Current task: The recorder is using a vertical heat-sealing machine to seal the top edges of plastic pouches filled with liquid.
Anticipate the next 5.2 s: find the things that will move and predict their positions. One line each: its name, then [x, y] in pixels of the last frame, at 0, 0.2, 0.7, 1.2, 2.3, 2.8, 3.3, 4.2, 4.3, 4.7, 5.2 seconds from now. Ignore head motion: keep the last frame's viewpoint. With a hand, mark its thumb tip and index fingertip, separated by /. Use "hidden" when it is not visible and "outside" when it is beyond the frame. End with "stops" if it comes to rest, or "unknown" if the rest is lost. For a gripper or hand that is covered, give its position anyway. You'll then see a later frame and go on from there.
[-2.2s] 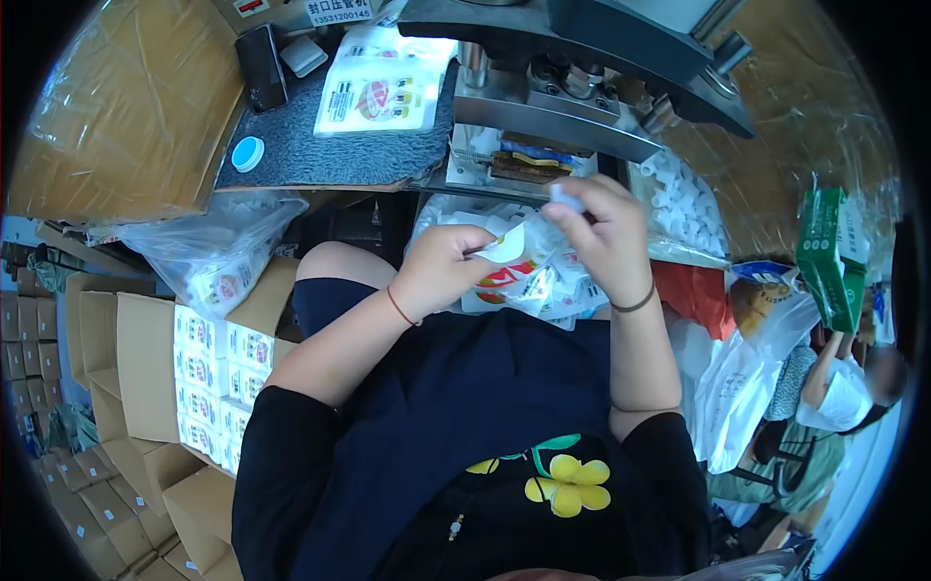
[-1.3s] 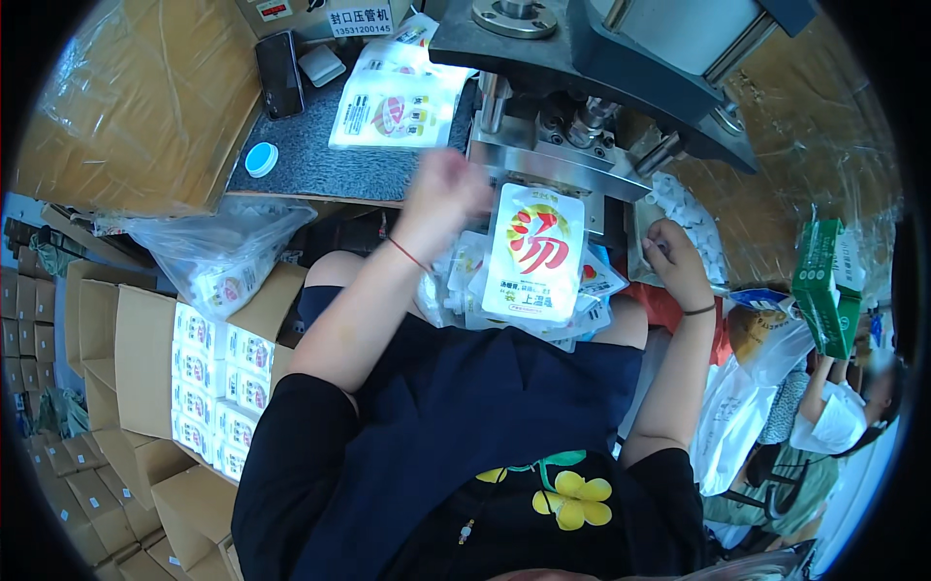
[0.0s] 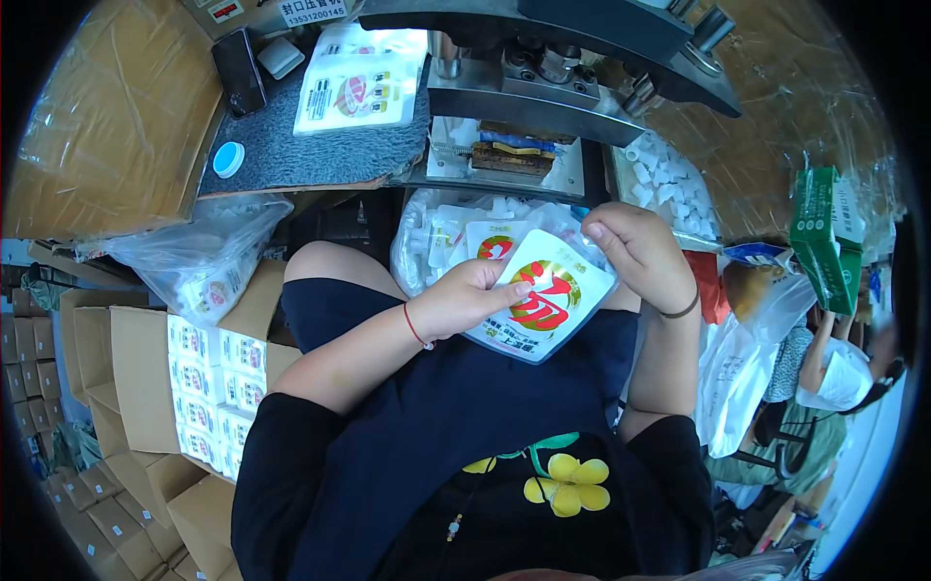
white printed pouch: [540, 296] [548, 284] [521, 257] [516, 224] hidden hidden hidden hidden hidden hidden hidden
white printed pouch: [356, 96] [356, 96] [356, 96] [348, 95] [539, 278] [514, 224] [514, 224] hidden hidden hidden hidden
white printed pouch: hidden hidden hidden hidden [355, 95] [355, 95] [422, 198] [515, 223] [515, 221] [516, 224] hidden
white printed pouch: hidden hidden hidden hidden hidden hidden [355, 94] [355, 94] [355, 94] [376, 174] [525, 270]
white plastic spout: hidden hidden hidden [596, 233] [569, 206] hidden hidden hidden hidden hidden hidden
left hand: [530, 288]/[541, 295] [529, 290]/[530, 293] [521, 272]/[537, 259] [379, 101]/[356, 65] [534, 285]/[546, 281] [428, 128]/[415, 115] [406, 209]/[414, 203] [505, 205]/[511, 193] [493, 190]/[486, 177] [383, 201]/[399, 169] [514, 267]/[516, 272]
right hand: [590, 227]/[589, 227] [598, 216]/[596, 213] [661, 192]/[651, 197] [596, 243]/[597, 218] [607, 196]/[600, 175] [635, 223]/[633, 205] [658, 192]/[645, 200] [641, 192]/[640, 178] [640, 192]/[640, 177] [656, 196]/[657, 177] [559, 204]/[560, 202]

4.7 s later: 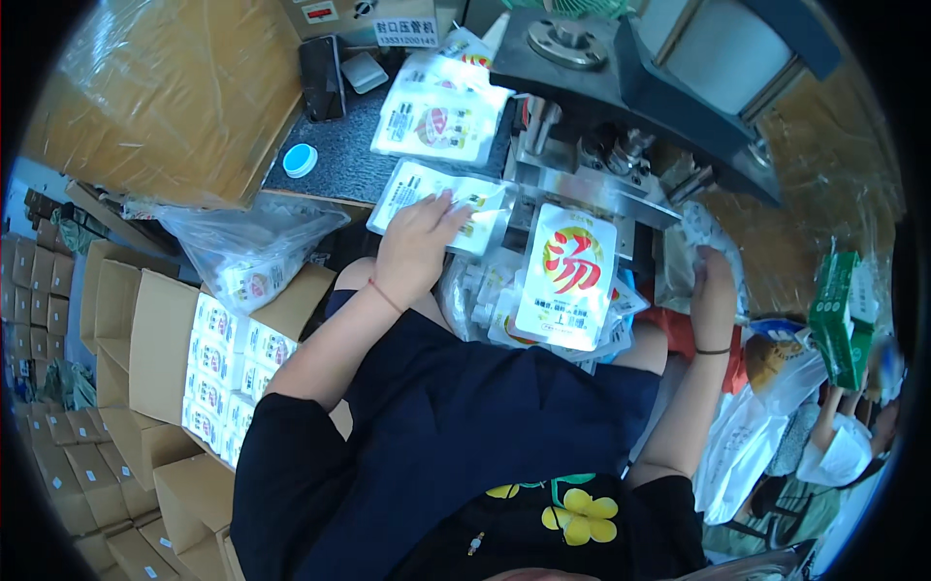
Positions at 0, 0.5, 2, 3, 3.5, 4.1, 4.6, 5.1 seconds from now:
white printed pouch: [444, 206] [569, 320] [568, 267] hidden hidden hidden hidden hidden
white printed pouch: [433, 126] [433, 126] [574, 293] [575, 339] [564, 275] [568, 274] hidden hidden
white printed pouch: hidden hidden [436, 127] [436, 127] [436, 127] [439, 205] [566, 335] [564, 273]
white plastic spout: hidden [603, 265] [582, 245] hidden hidden hidden hidden hidden
white plastic spout: hidden hidden [679, 259] [616, 282] hidden hidden hidden hidden
left hand: [446, 233]/[466, 206] [560, 316]/[559, 321] [550, 316]/[560, 308] [572, 344]/[583, 340] [568, 267]/[578, 256] [439, 226]/[451, 207] [566, 326]/[566, 328] [563, 272]/[572, 257]
right hand: [694, 265]/[698, 247] [612, 265]/[612, 263] [678, 261]/[682, 246] [633, 272]/[629, 266] [688, 254]/[693, 244] [690, 272]/[692, 266] [615, 272]/[614, 263] [683, 261]/[690, 249]

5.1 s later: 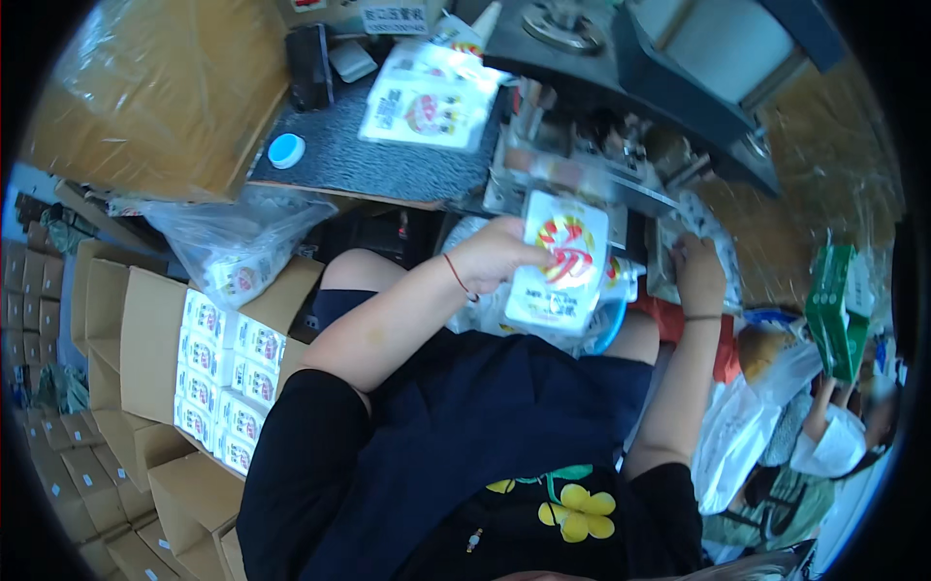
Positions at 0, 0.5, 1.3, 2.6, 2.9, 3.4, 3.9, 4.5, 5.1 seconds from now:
white printed pouch: [423, 112] [430, 181] [575, 335] [547, 320] hidden hidden hidden hidden hidden
white printed pouch: hidden [423, 114] [423, 114] [542, 282] [571, 331] [564, 257] [552, 266] [552, 266] hidden
white printed pouch: hidden hidden hidden [430, 113] [430, 113] [430, 113] [429, 174] [569, 319] [559, 263]
white plastic spout: hidden hidden hidden [596, 236] [610, 290] hidden hidden hidden hidden
white plastic spout: hidden hidden hidden hidden hidden hidden [702, 259] [610, 268] hidden
left hand: [556, 262]/[565, 247] [439, 205]/[451, 187] [568, 331]/[577, 331] [527, 292]/[520, 285] [569, 324]/[571, 327] [555, 251]/[569, 241] [447, 211]/[457, 180] [559, 302]/[561, 311] [549, 246]/[547, 230]
right hand: [677, 252]/[684, 240] [706, 257]/[707, 255] [614, 273]/[610, 274] [597, 251]/[603, 234] [615, 291]/[612, 283] [675, 242]/[681, 227] [699, 260]/[706, 250] [616, 260]/[619, 254] [674, 250]/[680, 237]

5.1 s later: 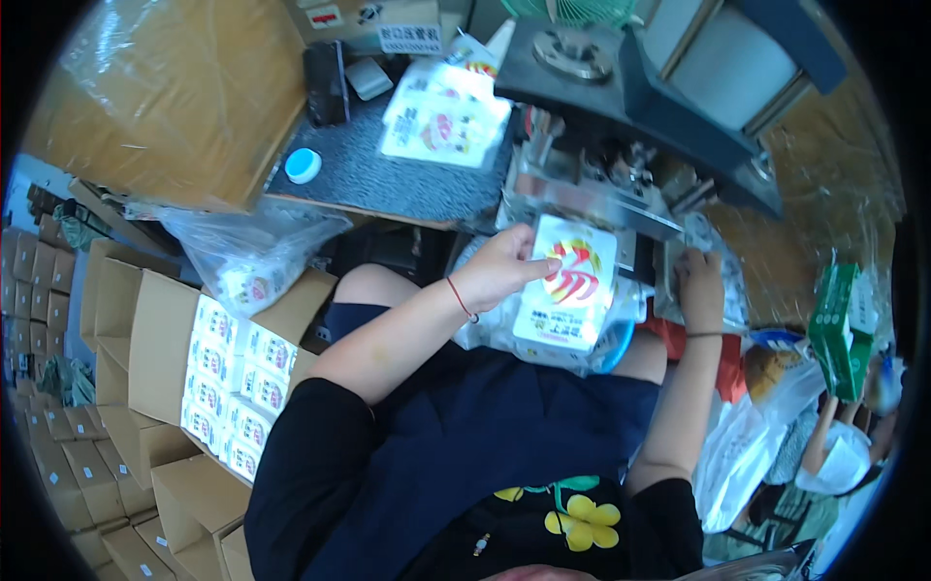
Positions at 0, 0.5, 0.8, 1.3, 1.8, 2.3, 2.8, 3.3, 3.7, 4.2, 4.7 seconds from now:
white printed pouch: [441, 132] [432, 219] [532, 288] [575, 335] [569, 280] [569, 285] [579, 289] [579, 295] [577, 312] stops
white printed pouch: hidden [443, 124] [443, 124] [443, 124] [443, 124] [444, 136] [437, 198] stops
clear plastic bag of pouches: [516, 320] [516, 320] [516, 320] [516, 320] [516, 320] [516, 320] [516, 320] [529, 320] [544, 327] [530, 320] [581, 357]
white plastic spout: hidden [693, 287] [605, 261] [620, 279] hidden hidden hidden hidden hidden hidden hidden
left hand: [556, 267]/[555, 250] [449, 235]/[457, 217] [540, 305]/[530, 303] [572, 346]/[581, 337] [568, 274]/[581, 262] [476, 187]/[464, 144] [437, 254]/[432, 244] [447, 269]/[437, 270] [467, 281]/[442, 277] [517, 312]/[512, 308] [516, 318]/[518, 331]
right hand: [681, 269]/[687, 256] [702, 286]/[697, 281] [600, 275]/[608, 262] [630, 280]/[620, 269] [696, 263]/[701, 244] [698, 272]/[705, 254] [547, 341]/[547, 308] [526, 334]/[535, 320] [628, 313]/[617, 313] [652, 298]/[650, 297] [653, 344]/[658, 334]

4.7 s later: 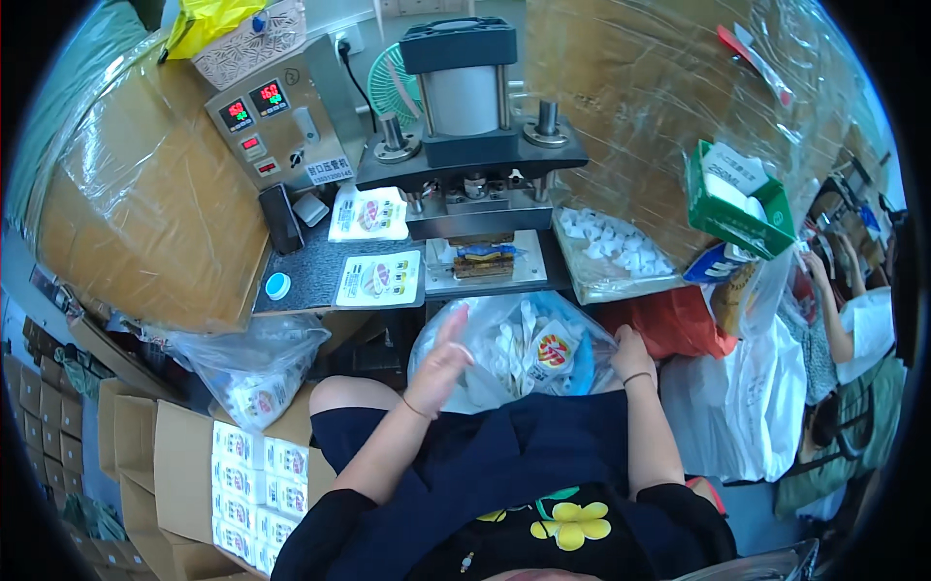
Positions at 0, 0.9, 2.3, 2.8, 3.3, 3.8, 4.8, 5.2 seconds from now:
clear plastic bag of pouches: [506, 349] [504, 354] [482, 357] [479, 352] [472, 350] [473, 351] [712, 444] [786, 483]
left hand: [464, 351]/[470, 362] [507, 367]/[504, 338] [497, 362]/[504, 375] [500, 370]/[508, 370] [503, 370]/[506, 373] [509, 371]/[506, 370] [406, 357]/[413, 363] [411, 330]/[422, 339]
right hand: [620, 344]/[621, 334] [502, 369]/[503, 363] [516, 365]/[518, 366] [504, 376]/[510, 370] [506, 381]/[509, 374] [509, 360]/[500, 367] [676, 335]/[681, 341] unknown

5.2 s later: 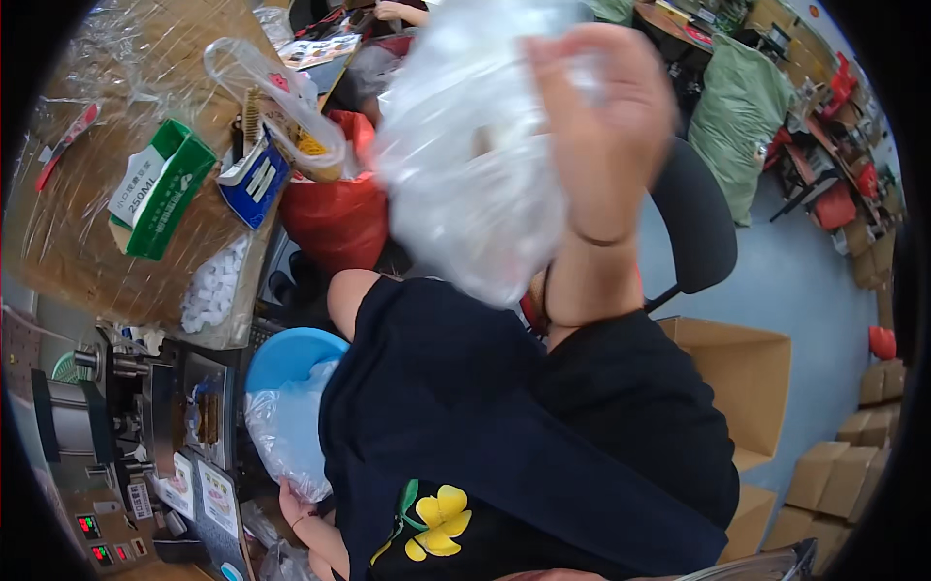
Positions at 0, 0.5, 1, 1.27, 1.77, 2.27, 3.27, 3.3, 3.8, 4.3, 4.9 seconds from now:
clear plastic bag of pouches: [477, 160] [799, 378] hidden hidden hidden hidden hidden hidden hidden hidden hidden
empty clear plastic bag: [295, 433] [284, 426] [283, 437] [284, 451] [297, 421] [324, 403] [307, 412] [305, 413] [307, 410] [301, 417] [301, 417]
left hand: [281, 475]/[292, 465] [282, 473]/[287, 464] [306, 433]/[310, 440] [295, 451]/[305, 456] [275, 499]/[268, 492] [270, 445]/[267, 439] [370, 485]/[371, 478] [372, 484]/[374, 478] [376, 472]/[373, 460] [360, 488]/[354, 477] [247, 508]/[222, 493]
right hand: [537, 48]/[556, 47] [781, 130]/[840, 149] [297, 442]/[309, 436] [285, 432]/[300, 430] [301, 304]/[298, 301] [323, 317]/[316, 303] [383, 377]/[387, 377] [386, 378]/[391, 379] [388, 378]/[391, 375] [378, 376]/[377, 376] [219, 303]/[212, 297]

